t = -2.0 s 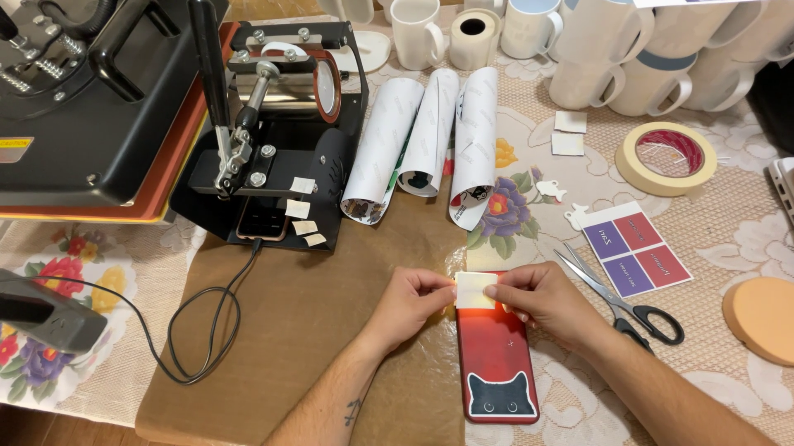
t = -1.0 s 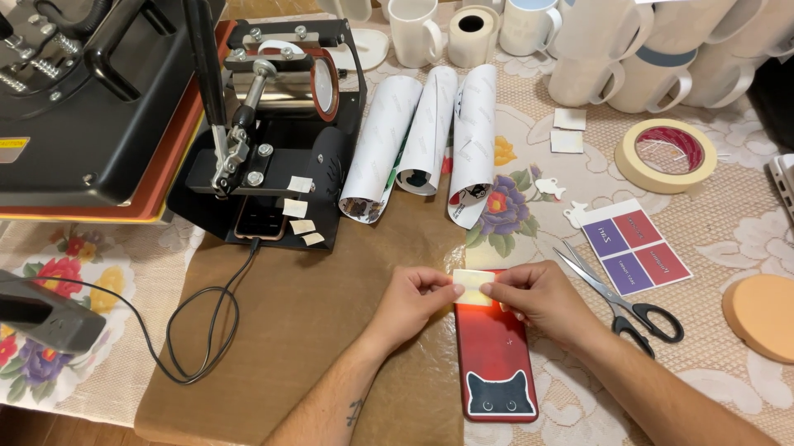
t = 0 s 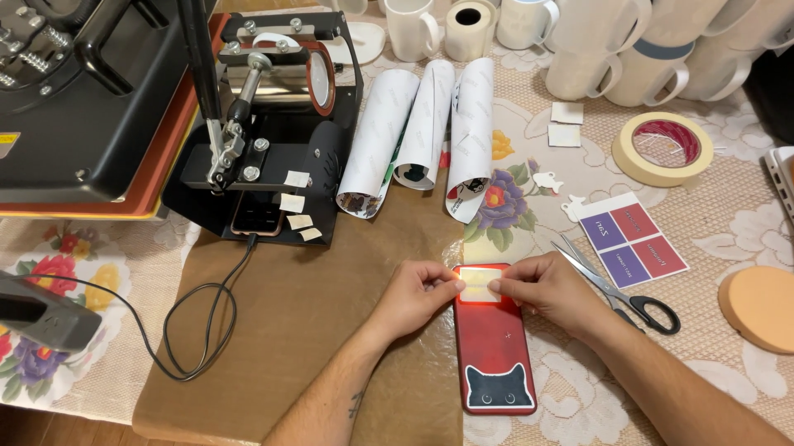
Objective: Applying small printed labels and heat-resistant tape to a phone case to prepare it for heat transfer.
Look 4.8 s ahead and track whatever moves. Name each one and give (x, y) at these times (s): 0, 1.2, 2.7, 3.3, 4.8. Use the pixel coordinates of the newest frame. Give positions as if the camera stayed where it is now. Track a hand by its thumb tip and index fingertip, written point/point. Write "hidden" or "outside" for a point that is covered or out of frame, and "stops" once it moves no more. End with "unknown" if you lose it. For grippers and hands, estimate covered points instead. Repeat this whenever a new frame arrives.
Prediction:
smartphone in red cat case: (493, 339) (493, 339) (493, 339) (487, 342) (429, 337)
small white rectangular label on blank: (479, 285) (473, 286) (467, 283) (466, 283) (455, 297)
left hand: (459, 286)/(463, 284) (462, 291)/(460, 286) (461, 288)/(458, 286) (461, 281)/(441, 296) (448, 299)/(431, 312)
right hand: (494, 287)/(493, 288) (484, 290)/(481, 293) (478, 291)/(479, 287) (441, 390)/(484, 315) (466, 302)/(459, 299)

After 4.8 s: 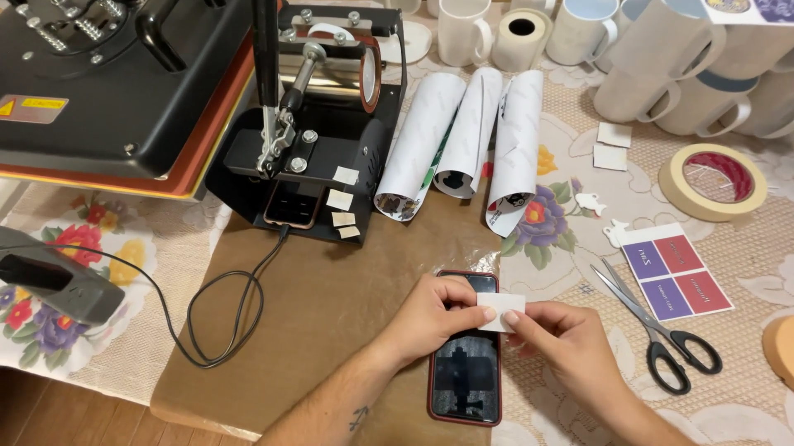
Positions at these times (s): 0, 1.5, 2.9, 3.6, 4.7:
small white rectangular label on blank: (500, 312) (506, 313) (505, 305) (488, 297) (468, 275)
small piece of cream tape: (346, 175) (346, 175) (346, 175) (346, 175) (407, 153)
left hand: (494, 314)/(475, 325) (488, 311)/(495, 315) (505, 310)/(503, 307) (488, 301)/(484, 302) (472, 278)/(467, 273)
right hand: (510, 319)/(500, 314) (514, 320)/(502, 317) (514, 313)/(506, 315) (524, 297)/(520, 270) (407, 166)/(416, 162)

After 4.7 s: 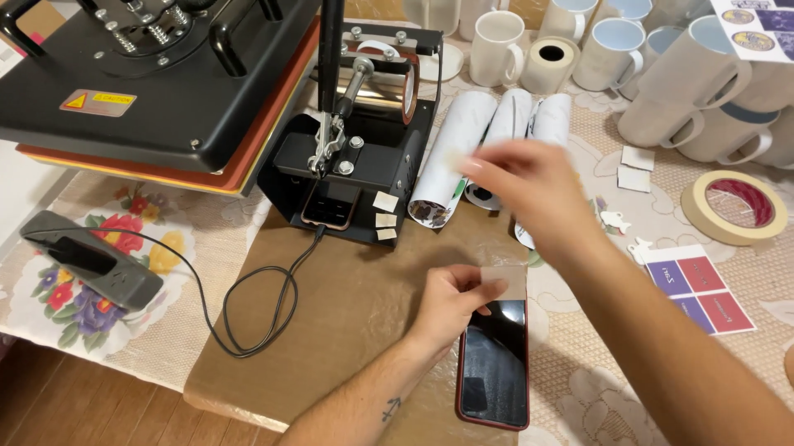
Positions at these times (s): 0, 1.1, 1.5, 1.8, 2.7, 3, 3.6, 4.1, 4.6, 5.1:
small white rectangular label on blank: (504, 282) (494, 273) (496, 274) (502, 279) (521, 312) (521, 312) (526, 316) (527, 316) (516, 299) (488, 272)
small piece of cream tape: (459, 162) (518, 271) (520, 268) (518, 271) hidden hidden hidden hidden hidden hidden
left hand: (509, 285)/(503, 280) (498, 279)/(497, 277) (500, 280)/(499, 278) (506, 285)/(504, 284) (525, 319)/(517, 310) (524, 319)/(517, 311) (532, 323)/(528, 318) (534, 321)/(530, 318) (516, 299)/(511, 297) (491, 276)/(491, 265)
right hand: (463, 173)/(468, 170) (518, 281)/(524, 281) (515, 277)/(524, 256) (519, 276)/(512, 283) (544, 317)/(561, 310) (547, 316)/(559, 307) (539, 330)/(536, 321) (544, 325)/(534, 315) (525, 308)/(523, 300) (498, 284)/(496, 280)

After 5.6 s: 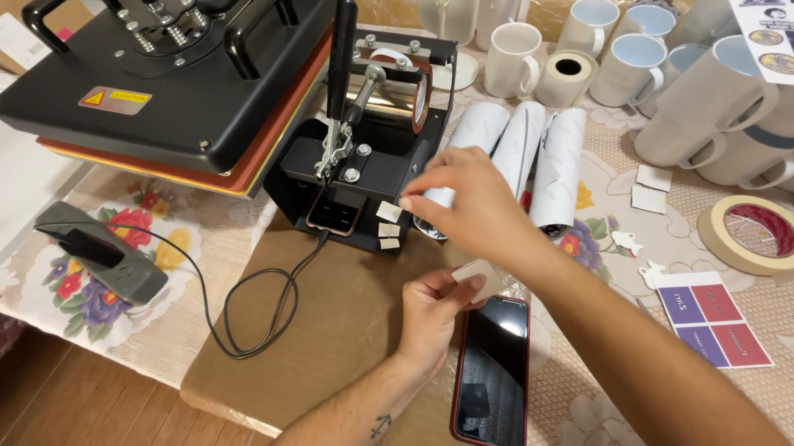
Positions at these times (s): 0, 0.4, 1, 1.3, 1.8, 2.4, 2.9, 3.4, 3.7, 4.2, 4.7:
small white rectangular label on blank: (479, 280) (480, 279) (483, 283) (484, 284) (483, 284) (488, 288) (491, 290) (493, 295) (498, 296) (504, 301) (472, 274)
small piece of cream tape: (388, 212) (387, 211) (502, 288) (496, 292) (495, 291) (499, 296) (501, 302) (504, 306) (505, 308) (508, 312) hidden
left hand: (481, 279)/(480, 279) (481, 279)/(483, 273) (488, 285)/(482, 272) (491, 287)/(484, 273) (488, 288)/(485, 273) (492, 294)/(491, 279) (495, 298)/(492, 282) (497, 304)/(493, 288) (502, 306)/(500, 290) (503, 303)/(496, 282) (480, 284)/(474, 265)
right hand: (408, 201)/(407, 196) (386, 206)/(389, 206) (508, 284)/(514, 271) (500, 289)/(511, 277) (499, 283)/(508, 281) (507, 294)/(509, 267) (512, 296)/(516, 287) (513, 300)/(509, 298) (511, 300)/(509, 298) (513, 309)/(515, 313) (501, 270)/(509, 249)

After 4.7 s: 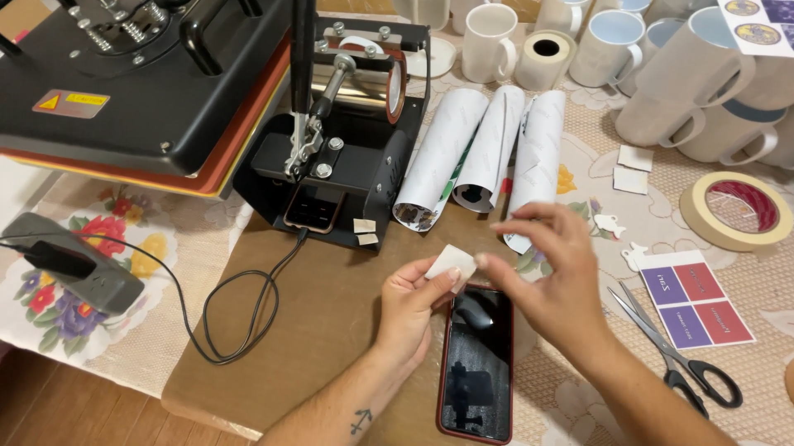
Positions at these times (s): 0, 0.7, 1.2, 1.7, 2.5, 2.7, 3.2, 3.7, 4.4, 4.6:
small white rectangular label on blank: (450, 266) (450, 269) (450, 271) (450, 270) (448, 270) (450, 269) (451, 270) (453, 273) (455, 277) (457, 282)
small piece of cream tape: (365, 225) (359, 225) (433, 243) (465, 263) (461, 259) (465, 252) (470, 255) hidden hidden hidden
left hand: (459, 276)/(453, 257) (461, 278)/(449, 270) (462, 271)/(453, 256) (465, 272)/(451, 255) (464, 273)/(451, 256) (465, 274)/(451, 256) (467, 277)/(454, 256) (470, 279)/(458, 258) (465, 287)/(452, 251) (466, 291)/(456, 260)
right hand: (475, 262)/(482, 240) (369, 225)/(370, 219) (435, 249)/(438, 242) (466, 264)/(479, 259) (455, 263)/(472, 231) (464, 258)/(477, 243) (468, 261)/(475, 252) (463, 275)/(471, 259) (470, 280)/(460, 270) (471, 284)/(460, 272)

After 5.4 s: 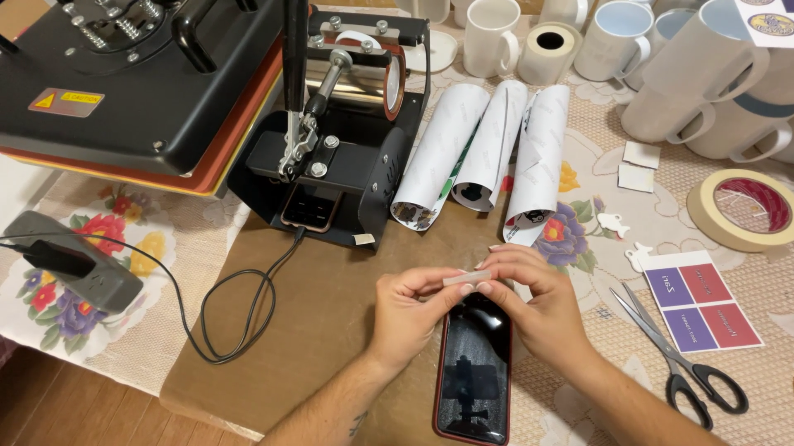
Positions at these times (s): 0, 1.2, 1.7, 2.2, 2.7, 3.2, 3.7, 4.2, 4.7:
small white rectangular label on blank: (466, 279) (471, 315) (470, 301) (469, 301) (472, 302) (469, 303) (466, 307) (469, 312) (471, 305)
small piece of cream tape: (363, 238) (358, 241) (497, 288) (477, 296) (479, 295) (480, 291) (477, 294) hidden hidden
left hand: (476, 285)/(469, 265) (471, 325)/(466, 306) (473, 312)/(472, 287) (475, 311)/(472, 287) (476, 313)/(472, 288) (474, 314)/(470, 290) (475, 320)/(462, 300) (477, 320)/(456, 285) (478, 313)/(469, 284)
right hand: (479, 283)/(480, 277) (367, 239)/(372, 242) (506, 290)/(515, 292) (484, 292)/(502, 297) (477, 292)/(496, 272) (487, 299)/(510, 293) (484, 307)/(482, 298) (481, 314)/(469, 307) (483, 307)/(479, 299)

